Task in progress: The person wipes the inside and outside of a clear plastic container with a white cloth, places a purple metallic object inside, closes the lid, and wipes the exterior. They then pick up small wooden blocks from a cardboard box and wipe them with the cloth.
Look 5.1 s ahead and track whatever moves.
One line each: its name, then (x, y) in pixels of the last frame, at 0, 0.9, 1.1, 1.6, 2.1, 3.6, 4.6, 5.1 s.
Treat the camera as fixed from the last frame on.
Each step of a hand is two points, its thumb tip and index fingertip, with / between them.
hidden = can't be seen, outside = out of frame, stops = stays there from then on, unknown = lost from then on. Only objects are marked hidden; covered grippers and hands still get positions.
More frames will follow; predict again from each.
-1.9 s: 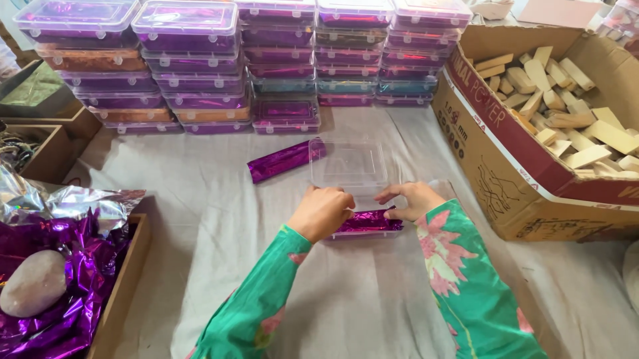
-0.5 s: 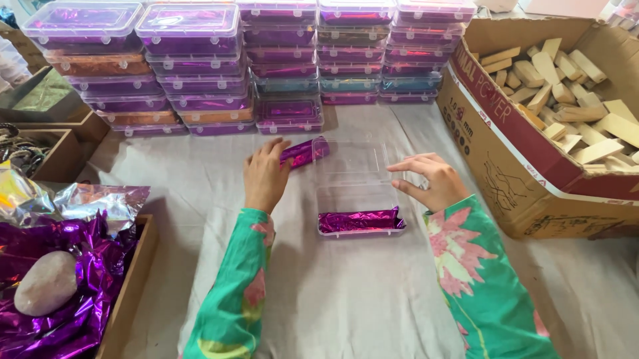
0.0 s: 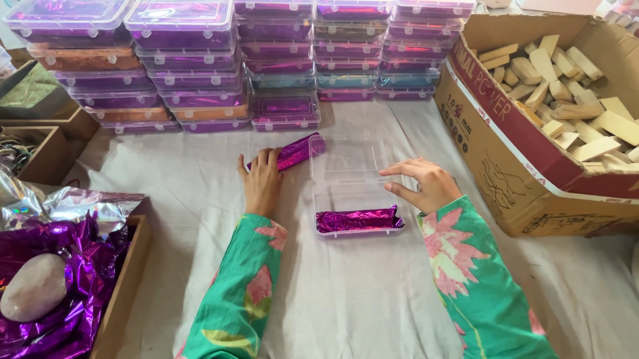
folded purple foil piece: (287, 155) (360, 135) (379, 152) (389, 148) (394, 148) (363, 180) (349, 200) (352, 201)
left hand: (281, 173)/(277, 147) (341, 156)/(318, 130) (366, 170)/(333, 137) (374, 178)/(335, 142) (372, 177)/(333, 131) (343, 189)/(351, 147) (331, 204)/(330, 193) (326, 204)/(329, 196)
right hand: (386, 187)/(383, 173) (378, 173)/(380, 143) (411, 167)/(384, 143) (392, 162)/(383, 155) (393, 165)/(384, 154) (371, 191)/(375, 164) (361, 209)/(357, 186) (384, 203)/(381, 190)

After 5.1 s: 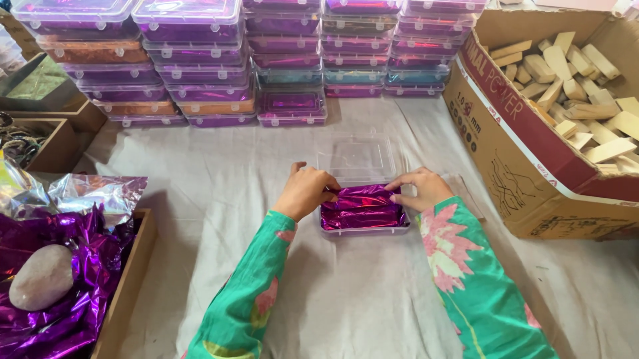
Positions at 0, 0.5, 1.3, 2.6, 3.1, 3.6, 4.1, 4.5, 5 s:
left hand: (335, 199)/(338, 191) (332, 195)/(338, 189) (324, 197)/(321, 194) (320, 176)/(299, 149) (329, 152)/(334, 176) (356, 226)/(352, 180) (355, 231)/(350, 180) (348, 225)/(343, 191) (349, 240)/(345, 192)
right hand: (393, 199)/(389, 186) (394, 195)/(385, 184) (396, 198)/(392, 188) (395, 191)/(396, 169) (409, 177)/(405, 173) (398, 192)/(392, 173) (387, 198)/(378, 184) (375, 215)/(378, 194) (385, 233)/(373, 194)

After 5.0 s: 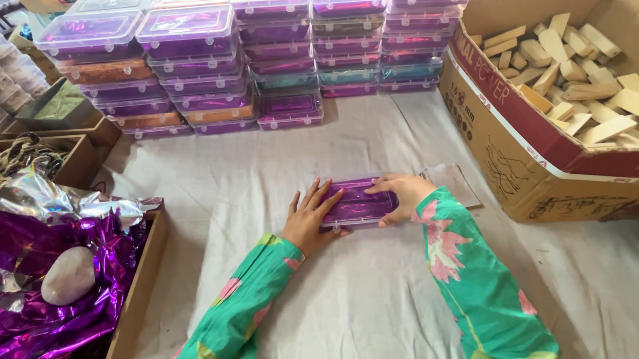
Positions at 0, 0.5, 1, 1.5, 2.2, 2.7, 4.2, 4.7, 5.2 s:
white cloth: (451, 185) (438, 188) (434, 171) (344, 199) (338, 206) (335, 192) (363, 184) (341, 201) (330, 206)
left hand: (347, 236)/(341, 190) (351, 244)/(348, 199) (345, 223)/(339, 195) (341, 236)/(321, 182) (341, 232)/(315, 181) (340, 227)/(310, 178) (342, 228)/(305, 180) (338, 228)/(305, 181) (337, 227)/(303, 181)
right hand: (382, 227)/(368, 191) (433, 196)/(444, 174) (437, 181)/(440, 169) (332, 263)/(329, 209) (336, 231)/(344, 209) (326, 252)/(323, 196) (348, 225)/(353, 175) (337, 242)/(329, 192) (323, 253)/(316, 192)

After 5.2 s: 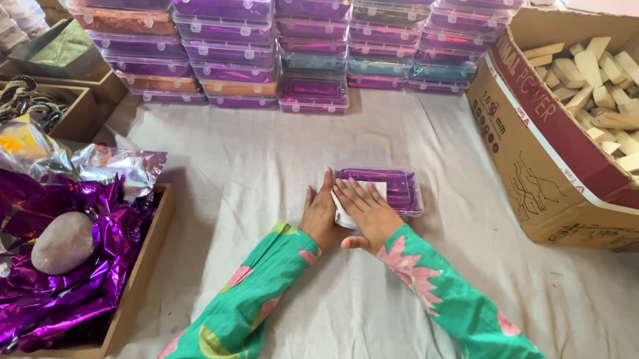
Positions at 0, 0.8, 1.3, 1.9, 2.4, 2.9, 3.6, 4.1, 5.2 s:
white cloth: (358, 201) (367, 198) (366, 198) (405, 185) (388, 186) (364, 207) (367, 214) (400, 186) (411, 188)
left hand: (353, 223)/(326, 171) (368, 229)/(328, 169) (359, 229)/(338, 176) (366, 230)/(340, 176) (365, 230)/(338, 176) (352, 232)/(337, 176) (350, 226)/(339, 174) (364, 228)/(338, 174) (366, 229)/(339, 174)
right hand: (341, 249)/(339, 185) (356, 237)/(353, 183) (353, 235)/(347, 185) (381, 207)/(399, 167) (368, 216)/(374, 172) (340, 248)/(347, 191) (333, 261)/(356, 196) (365, 213)/(395, 166) (381, 213)/(402, 170)

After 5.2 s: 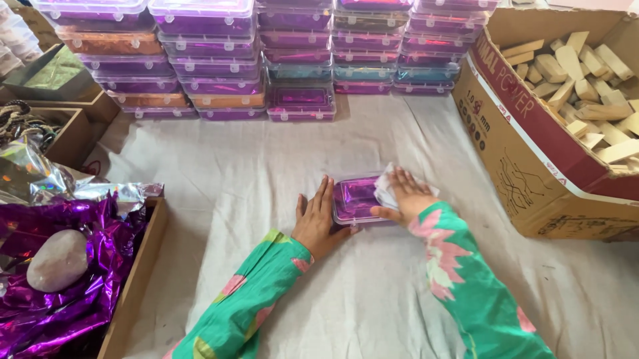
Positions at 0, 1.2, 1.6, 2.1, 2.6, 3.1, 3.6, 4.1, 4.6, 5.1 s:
white cloth: (401, 188) (359, 199) (371, 190) (361, 222) (361, 191) (399, 191) (394, 197) (357, 214) (390, 181) (359, 195)
left hand: (356, 231)/(327, 179) (350, 226)/(325, 180) (354, 225)/(324, 179) (342, 229)/(325, 179) (356, 227)/(330, 180) (355, 228)/(327, 181) (353, 224)/(324, 179) (340, 230)/(325, 180) (353, 222)/(323, 178) (349, 225)/(325, 177)
right hand: (372, 215)/(392, 172) (343, 229)/(342, 183) (351, 218)/(359, 172) (339, 240)/(341, 209) (343, 218)/(344, 176) (386, 204)/(401, 174) (365, 224)/(398, 179) (317, 257)/(345, 200) (365, 202)/(373, 165) (340, 242)/(342, 183)

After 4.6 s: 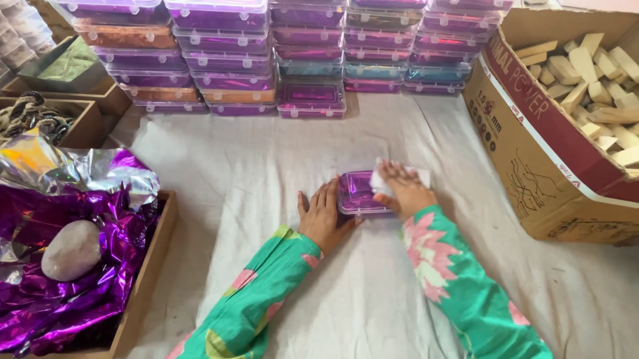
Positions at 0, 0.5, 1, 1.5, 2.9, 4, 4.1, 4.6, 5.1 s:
clear plastic container with hinged lid: (379, 191) (379, 191) (379, 191) (379, 191) (379, 191) (379, 191) (379, 191) (390, 194) (376, 157)
folded purple foil piece: (360, 182) (360, 182) (360, 182) (360, 182) (360, 182) (360, 182) (360, 182) (429, 190) (424, 139)
folded purple foil piece: (360, 201) (360, 201) (360, 201) (360, 201) (360, 201) (360, 201) (360, 201) (391, 203) (375, 168)
white cloth: (397, 181) (367, 194) (398, 184) (385, 189) (361, 208) (417, 173) (417, 172) (432, 175) (429, 184)
left hand: (361, 221)/(332, 176) (356, 223)/(334, 176) (361, 221)/(333, 177) (362, 222)/(334, 177) (354, 227)/(341, 181) (362, 225)/(354, 180) (364, 230)/(370, 189) (371, 222)/(387, 197) (350, 186)/(376, 166)
right hand: (373, 201)/(381, 165) (348, 240)/(351, 181) (372, 211)/(386, 164) (361, 224)/(366, 175) (338, 252)/(347, 189) (412, 172)/(416, 165) (414, 171)/(418, 167) (429, 177)/(431, 160) (431, 170)/(435, 168)

